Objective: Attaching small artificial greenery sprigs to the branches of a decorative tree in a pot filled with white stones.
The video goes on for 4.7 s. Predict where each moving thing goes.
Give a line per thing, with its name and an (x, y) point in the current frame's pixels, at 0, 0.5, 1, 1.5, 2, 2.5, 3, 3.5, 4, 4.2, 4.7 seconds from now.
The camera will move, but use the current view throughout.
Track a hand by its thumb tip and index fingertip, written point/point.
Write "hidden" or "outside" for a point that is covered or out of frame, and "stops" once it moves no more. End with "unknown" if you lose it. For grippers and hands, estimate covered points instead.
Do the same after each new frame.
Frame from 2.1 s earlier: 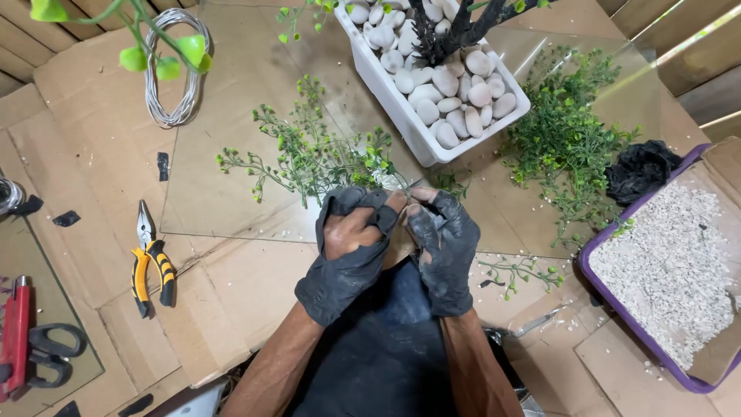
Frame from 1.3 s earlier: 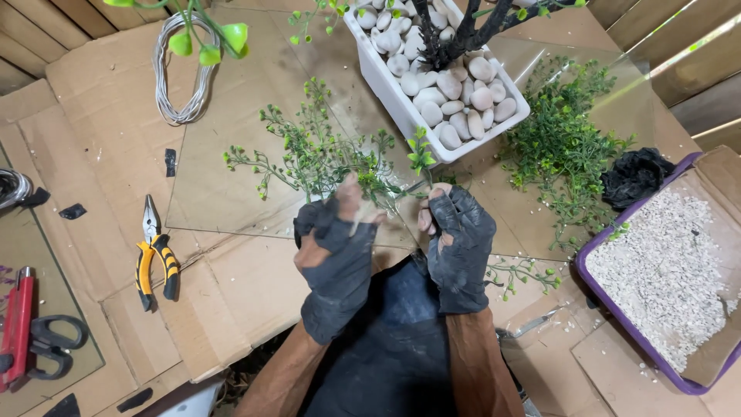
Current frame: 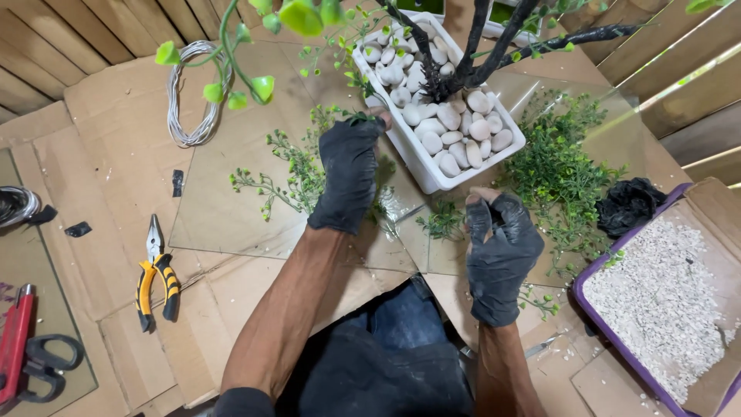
small green artificial sprig: (360, 117) (382, 77) (394, 69) (391, 70) (391, 73) (396, 70) (388, 81) (385, 84) (390, 87) (391, 89) (400, 90)
left hand: (400, 111)/(394, 120) (413, 88)/(398, 83) (422, 80)/(398, 78) (375, 96)/(384, 92) (408, 88)/(390, 93) (379, 106)/(387, 91) (338, 111)/(366, 94) (337, 111)/(365, 95) (336, 114)/(364, 96) (334, 117)/(363, 99) (339, 112)/(363, 97)
right hand: (473, 192)/(474, 190) (482, 164)/(490, 160) (473, 169)/(491, 160) (468, 160)/(471, 152) (470, 160)/(470, 152) (454, 154)/(479, 145) (452, 169)/(470, 159) (446, 108)/(466, 102) (454, 101)/(464, 97) stops

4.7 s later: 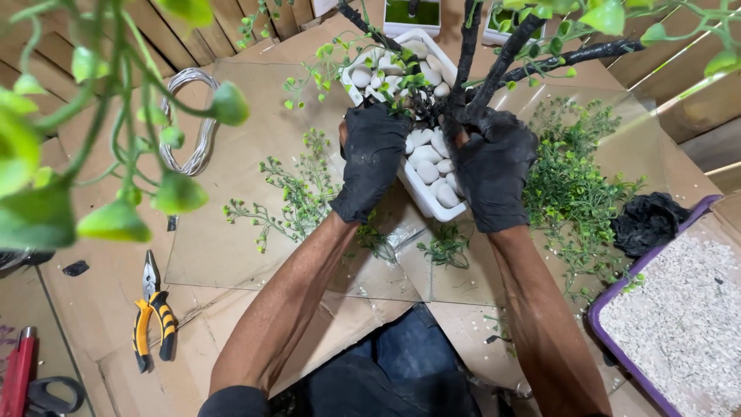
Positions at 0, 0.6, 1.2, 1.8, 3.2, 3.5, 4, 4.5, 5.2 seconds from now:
small green artificial sprig with yellow-green tips: hidden hidden hidden hidden (367, 233) (367, 233) (367, 233) (367, 233) (371, 207)
left hand: (340, 124)/(364, 108) (374, 148)/(390, 131) (425, 190)/(411, 153) (462, 201)/(430, 154) (310, 236)/(297, 227) (243, 243)/(254, 228) (299, 252)/(291, 242) (393, 252)/(378, 234) (406, 229)/(395, 211)
right hand: (454, 118)/(465, 112) (458, 110)/(472, 102) (481, 207)/(489, 222) (483, 208)/(481, 229) (483, 210)/(484, 229) (483, 209)/(485, 227) (483, 211)/(485, 227) (482, 208)/(483, 225) (477, 208)/(480, 225)

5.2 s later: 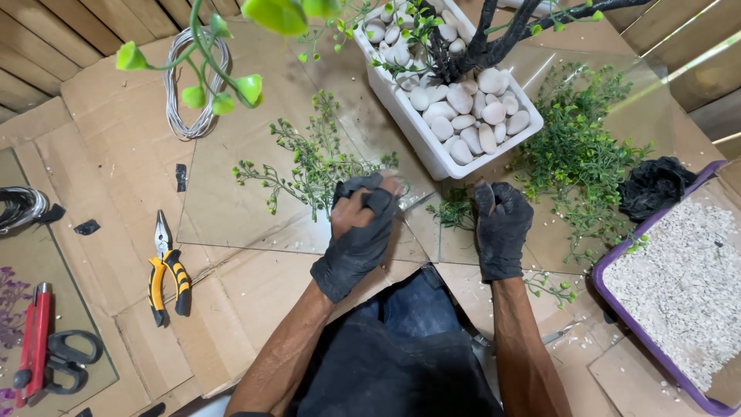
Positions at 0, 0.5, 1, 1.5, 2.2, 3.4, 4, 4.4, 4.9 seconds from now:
small green artificial sprig with yellow-green tips: (377, 169) (387, 179) (398, 186) (408, 150) (399, 149) (408, 149) (441, 79) (453, 53) (455, 49)
left hand: (410, 198)/(399, 179) (366, 161)/(359, 155) (381, 173)/(379, 157) (394, 176)/(398, 172) (407, 183)/(410, 177) (428, 187)/(407, 177) (435, 127)/(424, 115) (442, 113)/(427, 85) (456, 111)/(435, 86)
right hand: (480, 179)/(482, 196) (479, 180)/(482, 197) (479, 181)/(482, 199) (478, 181)/(481, 198) (478, 180)/(480, 197) (430, 174)/(447, 165) (446, 122)/(474, 100) (459, 96)/(479, 82) (463, 85)/(485, 71)

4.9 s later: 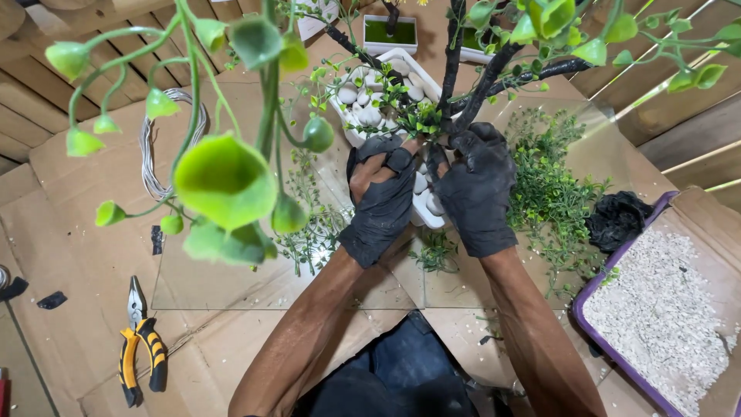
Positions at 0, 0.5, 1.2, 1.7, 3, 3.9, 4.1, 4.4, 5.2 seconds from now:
small green artificial sprig with yellow-green tips: (420, 120) (419, 121) (419, 124) (416, 122) (416, 119) (422, 137) (422, 143) (428, 146) (435, 132)
left hand: (428, 162)/(406, 140) (423, 151)/(402, 136) (421, 162)/(401, 143) (412, 156)/(395, 139) (418, 157)/(397, 133) (419, 180)/(416, 155) (409, 178)/(409, 160) (415, 192)/(414, 169) (424, 217)/(432, 165)
right hand: (432, 141)/(451, 128) (436, 138)/(446, 124) (433, 139)/(446, 129) (437, 137)/(450, 132) (428, 134)/(440, 130) (434, 155)/(453, 141) (444, 163)/(458, 149) (442, 162)/(461, 138) (463, 137)/(480, 122)

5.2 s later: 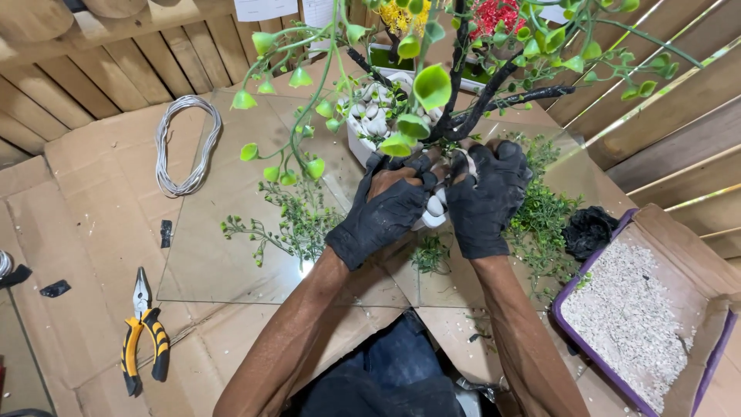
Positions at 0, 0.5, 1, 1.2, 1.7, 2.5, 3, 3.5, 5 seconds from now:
small green artificial sprig with yellow-green tips: (440, 144) (423, 148) stops
left hand: (429, 217)/(438, 171) (416, 212)/(415, 179) (392, 217)/(383, 176) (407, 233)/(401, 200) (408, 229)/(403, 191) (407, 227)/(408, 193) (410, 229)/(411, 196) (412, 230)/(415, 198) (410, 227)/(406, 194)
right hand: (462, 151)/(477, 139) (454, 201)/(474, 197) (465, 237)/(476, 233) (453, 245)/(467, 245) (449, 249)/(463, 249) (450, 253)/(459, 253) (453, 253)/(459, 251) (455, 253)/(462, 250) (457, 255)/(466, 249)

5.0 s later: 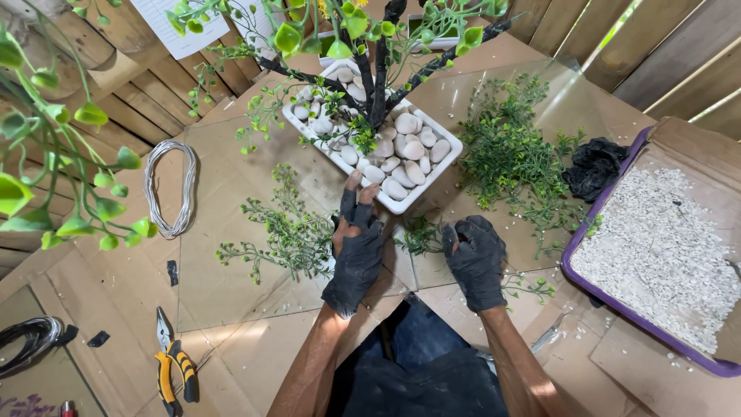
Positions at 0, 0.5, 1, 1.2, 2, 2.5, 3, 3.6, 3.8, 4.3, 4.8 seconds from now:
left hand: (379, 217)/(366, 185) (373, 217)/(363, 184) (364, 213)/(362, 182) (363, 213)/(363, 181) (357, 208)/(370, 181) (285, 204)/(313, 185) (309, 195)/(294, 196) (297, 221)/(289, 215) (294, 239)/(292, 225) (289, 235)/(281, 233) (280, 233)/(277, 251)
right hand: (447, 229)/(456, 220) (447, 229)/(455, 224) (445, 227)/(453, 230) (446, 229)/(453, 229) (447, 232)/(456, 226) (448, 228)/(453, 228) (447, 226)/(452, 224) (445, 227)/(451, 224) (445, 228)/(451, 226) (446, 227)/(452, 227) (442, 229)/(448, 246)

